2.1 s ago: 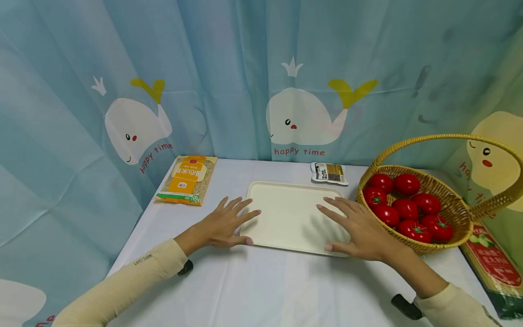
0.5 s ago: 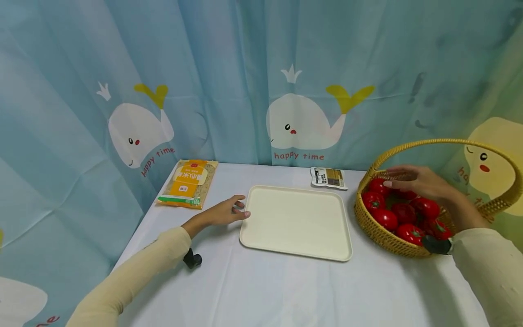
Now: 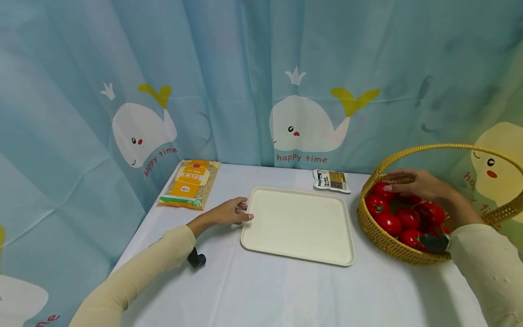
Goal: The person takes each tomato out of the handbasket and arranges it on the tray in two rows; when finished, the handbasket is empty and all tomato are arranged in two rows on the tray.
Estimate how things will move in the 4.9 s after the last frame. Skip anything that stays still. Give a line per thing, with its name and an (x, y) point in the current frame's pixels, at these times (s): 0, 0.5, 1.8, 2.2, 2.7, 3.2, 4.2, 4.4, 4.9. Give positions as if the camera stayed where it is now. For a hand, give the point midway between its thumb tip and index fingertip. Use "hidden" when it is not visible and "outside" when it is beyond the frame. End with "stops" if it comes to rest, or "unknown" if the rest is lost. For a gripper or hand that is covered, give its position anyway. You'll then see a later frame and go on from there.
red tomato: (382, 191) (382, 190) (381, 190) (382, 189) (382, 189) (387, 187) (401, 189) (400, 192) (380, 203)
right hand: (397, 182) (392, 184) (392, 188) (391, 188) (390, 189) (395, 186) (415, 185) (413, 189) (391, 199)

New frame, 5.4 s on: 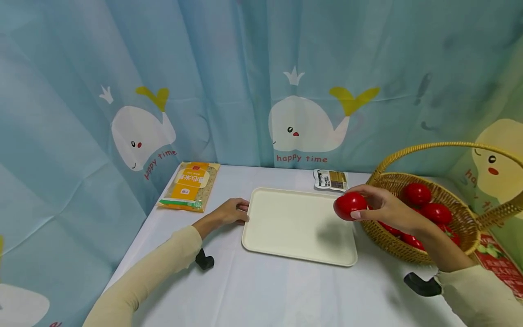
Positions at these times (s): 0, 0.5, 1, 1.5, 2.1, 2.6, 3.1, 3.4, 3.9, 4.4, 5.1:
red tomato: (350, 206) (327, 204) (316, 204) (309, 203) (303, 197) (298, 195) (289, 195) (284, 195) (276, 194) (271, 191) (262, 191)
right hand: (360, 205) (334, 204) (323, 201) (314, 198) (309, 195) (304, 192) (296, 193) (291, 193) (284, 191) (278, 189) (270, 188)

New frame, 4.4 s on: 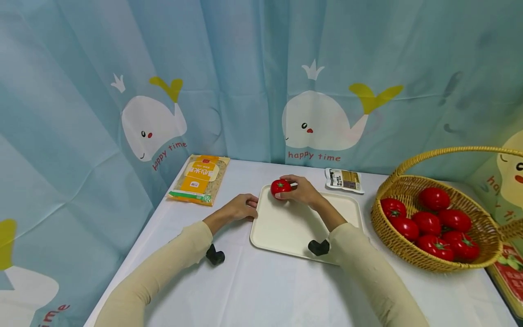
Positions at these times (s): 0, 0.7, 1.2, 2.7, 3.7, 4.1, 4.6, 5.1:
red tomato: (281, 189) (272, 188) stops
right hand: (288, 187) (281, 185) (280, 185) (344, 193) (433, 187) (435, 181) (439, 183) (434, 186)

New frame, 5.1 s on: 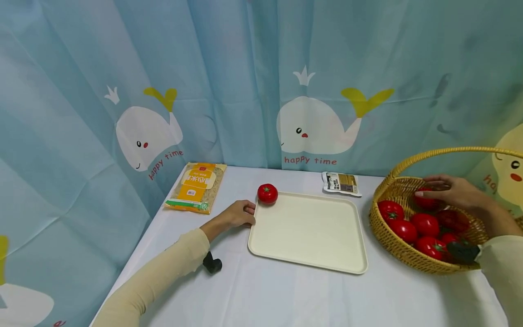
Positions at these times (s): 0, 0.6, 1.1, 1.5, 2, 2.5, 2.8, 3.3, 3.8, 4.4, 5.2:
red tomato: (428, 197) (416, 200) (414, 201) (414, 201) (412, 200) (410, 199) (408, 198) (408, 198) (412, 197) (415, 196) (411, 206)
right hand: (431, 187) (423, 194) (421, 198) (421, 199) (420, 198) (417, 197) (417, 195) (418, 197) (423, 195) (426, 194) (422, 202)

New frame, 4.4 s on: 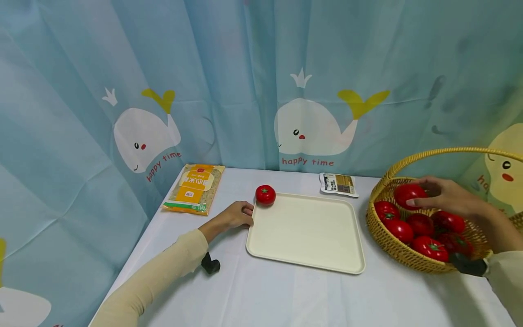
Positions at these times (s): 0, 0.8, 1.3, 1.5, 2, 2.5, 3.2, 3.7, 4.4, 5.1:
red tomato: (410, 196) (406, 206) (395, 215) (389, 217) (366, 223) (349, 222) (340, 222) (334, 223) (325, 223) (319, 224)
right hand: (421, 194) (417, 203) (406, 211) (398, 214) (372, 220) (355, 224) (344, 226) (336, 217) (327, 220) (323, 222)

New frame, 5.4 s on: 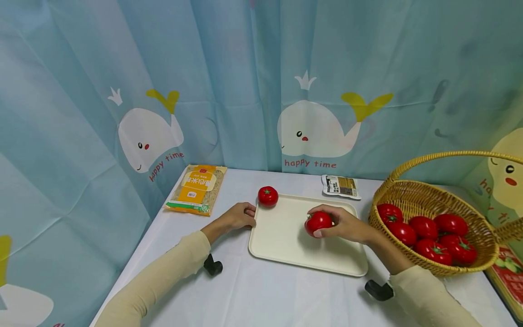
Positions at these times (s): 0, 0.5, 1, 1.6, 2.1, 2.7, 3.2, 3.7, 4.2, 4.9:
red tomato: (319, 224) (314, 221) (307, 216) (300, 214) (297, 212) (294, 213) (294, 207) (291, 205) (290, 201) (290, 198)
right hand: (323, 224) (319, 221) (313, 213) (306, 212) (302, 210) (300, 210) (299, 207) (298, 203) (297, 199) (299, 197)

